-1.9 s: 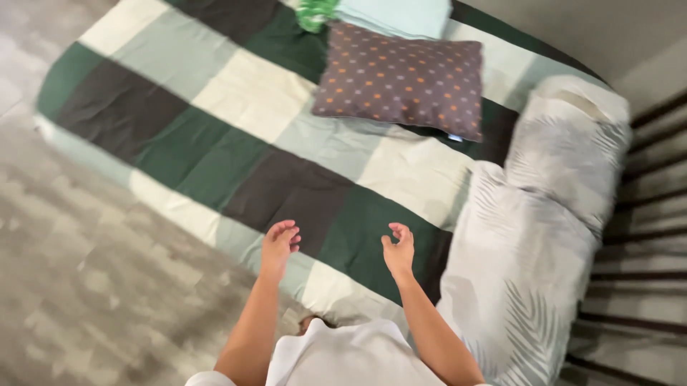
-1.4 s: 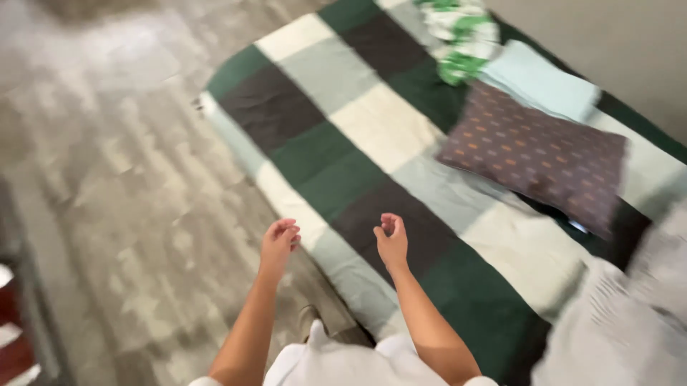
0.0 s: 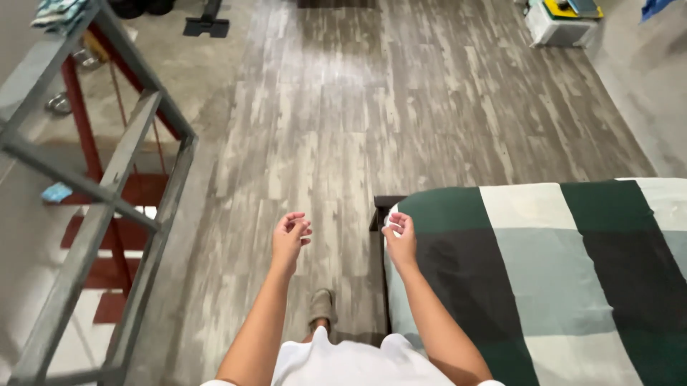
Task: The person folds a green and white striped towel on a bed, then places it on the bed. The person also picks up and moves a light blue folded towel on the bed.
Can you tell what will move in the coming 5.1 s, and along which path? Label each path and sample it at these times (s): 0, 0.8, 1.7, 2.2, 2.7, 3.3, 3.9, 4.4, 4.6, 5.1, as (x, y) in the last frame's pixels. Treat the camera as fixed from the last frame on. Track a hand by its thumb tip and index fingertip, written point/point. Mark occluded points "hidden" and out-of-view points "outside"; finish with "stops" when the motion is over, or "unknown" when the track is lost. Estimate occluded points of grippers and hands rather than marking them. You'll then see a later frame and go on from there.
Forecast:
left hand: (305, 222)/(303, 215) (366, 53)/(366, 53) outside/(460, 1) outside outside outside outside outside outside outside
right hand: (384, 229)/(393, 217) (422, 91)/(431, 85) (513, 33)/(526, 33) (573, 32)/(587, 35) (672, 35)/(686, 41) outside outside outside outside outside

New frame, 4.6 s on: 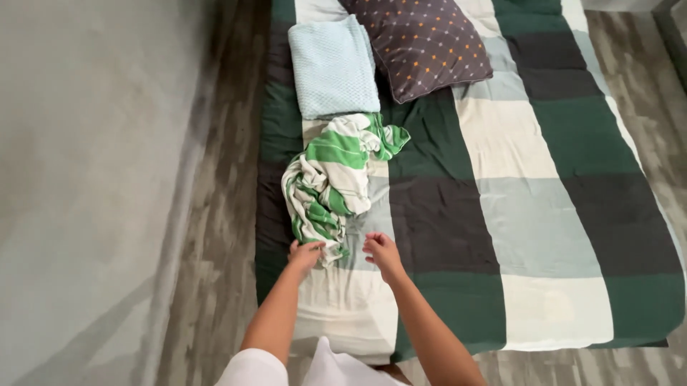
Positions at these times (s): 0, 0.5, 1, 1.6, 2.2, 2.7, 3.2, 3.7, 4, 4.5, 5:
green and white striped towel: (333, 180) (327, 166) (359, 177) (397, 197) (415, 208) (430, 195) (429, 200) (429, 208) (425, 187) (433, 188) (494, 197)
left hand: (321, 252)/(320, 243) (331, 233)/(327, 232) (407, 202)/(413, 175) (441, 203)/(451, 181) (413, 186)/(411, 173) (456, 197)/(418, 172) (425, 191)/(420, 181) (458, 193)/(462, 182) (387, 154)/(385, 141) (384, 171)/(387, 161) (394, 193)/(396, 184)
right hand: (366, 241)/(368, 237) (368, 239)/(368, 236) (400, 220)/(399, 200) (455, 237)/(456, 234) (475, 207)/(484, 199) (525, 165)/(510, 162) (511, 186)/(510, 165) (455, 220)/(456, 192) (485, 212)/(489, 197) (564, 170)/(548, 164) outside

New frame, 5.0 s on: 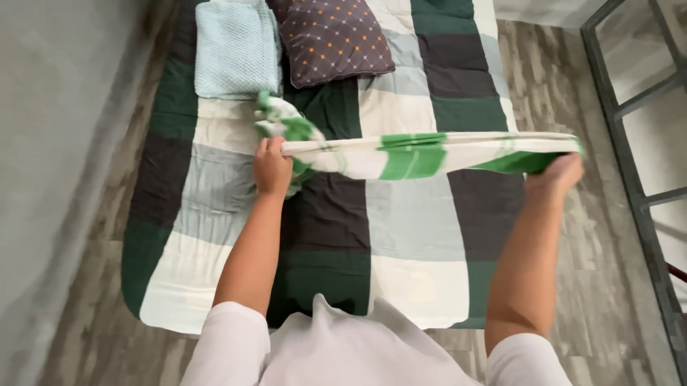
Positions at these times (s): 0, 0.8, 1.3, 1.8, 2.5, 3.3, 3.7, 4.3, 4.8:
green and white striped towel: (370, 155) (341, 170) (349, 171) (369, 163) (373, 161) (377, 162) (376, 165) (357, 189) (358, 187)
left hand: (282, 151)/(283, 142) (361, 156)/(365, 144) (337, 150)/(336, 144) (322, 146)/(324, 139) (328, 166)/(328, 143) (357, 183)/(342, 159) (365, 184)/(349, 161) (381, 166)/(369, 160) (376, 180)/(374, 163)
right hand: (572, 142)/(560, 131) (359, 187)/(368, 137) (390, 149)/(386, 150) (451, 122)/(433, 119) (459, 120)/(441, 121) (471, 120)/(450, 121) (475, 124)/(455, 123) (375, 185)/(383, 144) (390, 160)/(382, 157)

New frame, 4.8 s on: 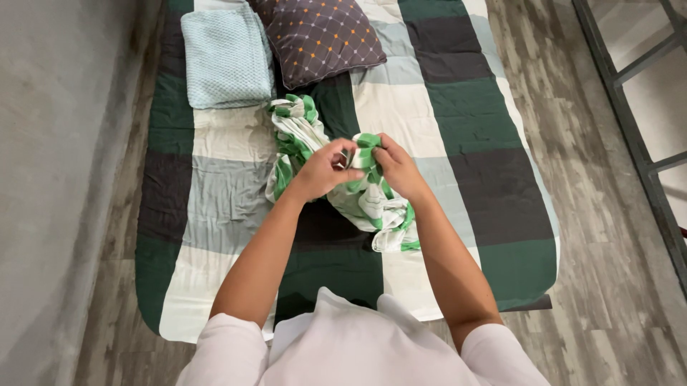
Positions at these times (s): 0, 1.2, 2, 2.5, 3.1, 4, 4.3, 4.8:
green and white striped towel: (343, 182) (358, 181) (341, 184) (342, 186) (362, 172) (395, 180) (370, 183) (352, 185)
left hand: (361, 173)/(357, 156) (344, 189)/(335, 186) (350, 162)/(352, 150) (343, 154)/(339, 148) (307, 160)/(290, 138) (296, 164)/(290, 166) (275, 140)/(275, 136) (353, 161)/(351, 159)
right hand: (374, 152)/(365, 150) (511, 111)/(504, 105) (366, 166)/(371, 143) (360, 161)/(362, 159) (421, 152)/(426, 167) (524, 131)/(524, 148) (471, 155)/(479, 165) (355, 168)/(358, 142)

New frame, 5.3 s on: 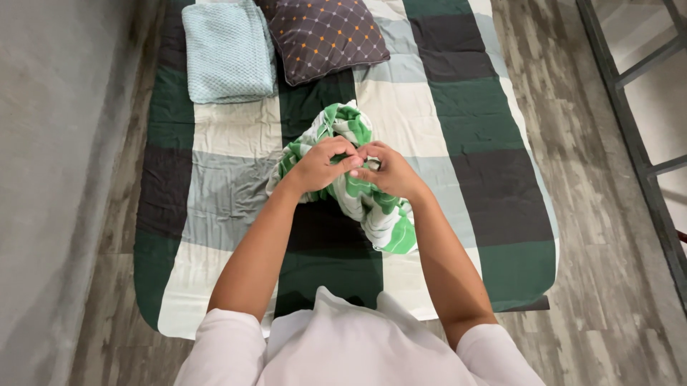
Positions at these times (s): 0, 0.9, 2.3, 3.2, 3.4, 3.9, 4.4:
green and white striped towel: (352, 180) (363, 176) (346, 189) (355, 193) (363, 193) (380, 185) (378, 172)
left hand: (357, 162)/(355, 161) (356, 183)/(348, 177) (302, 121)/(299, 120) (360, 178)/(351, 177) (361, 193)/(348, 184) (318, 172)/(306, 169) (291, 116)/(281, 120)
right hand: (353, 173)/(358, 161) (404, 133)/(401, 139) (410, 190)/(421, 181) (387, 139)/(384, 131) (422, 120)/(419, 119) (522, 121)/(516, 114) (542, 129)/(527, 129)

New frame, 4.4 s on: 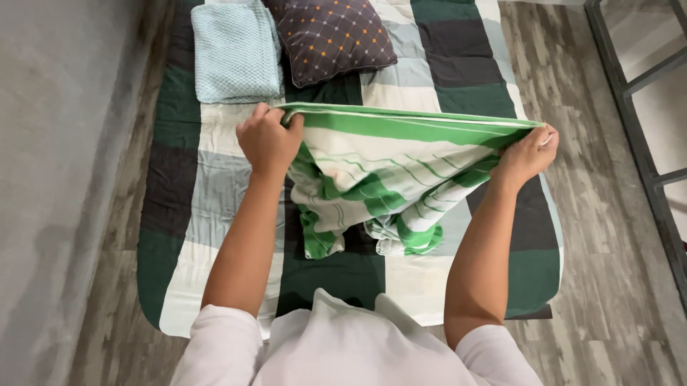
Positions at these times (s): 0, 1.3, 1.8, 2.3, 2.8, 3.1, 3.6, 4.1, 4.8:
green and white striped towel: (381, 169) (379, 181) (372, 194) (354, 199) (357, 197) (354, 197) (348, 189) (353, 196) (361, 198)
left hand: (295, 113)/(286, 117) (288, 131)/(288, 122) (289, 125)/(296, 125) (353, 157)/(357, 146) (343, 166)/(335, 154) (332, 164)/(319, 154) (308, 141)/(311, 145) (339, 148)/(310, 166) (301, 167)/(292, 171)
right hand: (546, 128)/(532, 127) (507, 153)/(502, 148) (481, 176)/(483, 163) (357, 157)/(359, 143) (369, 142)/(368, 136) (364, 151)/(364, 146) (376, 141)/(375, 138) (369, 151)/(368, 145) (386, 143)/(383, 139)

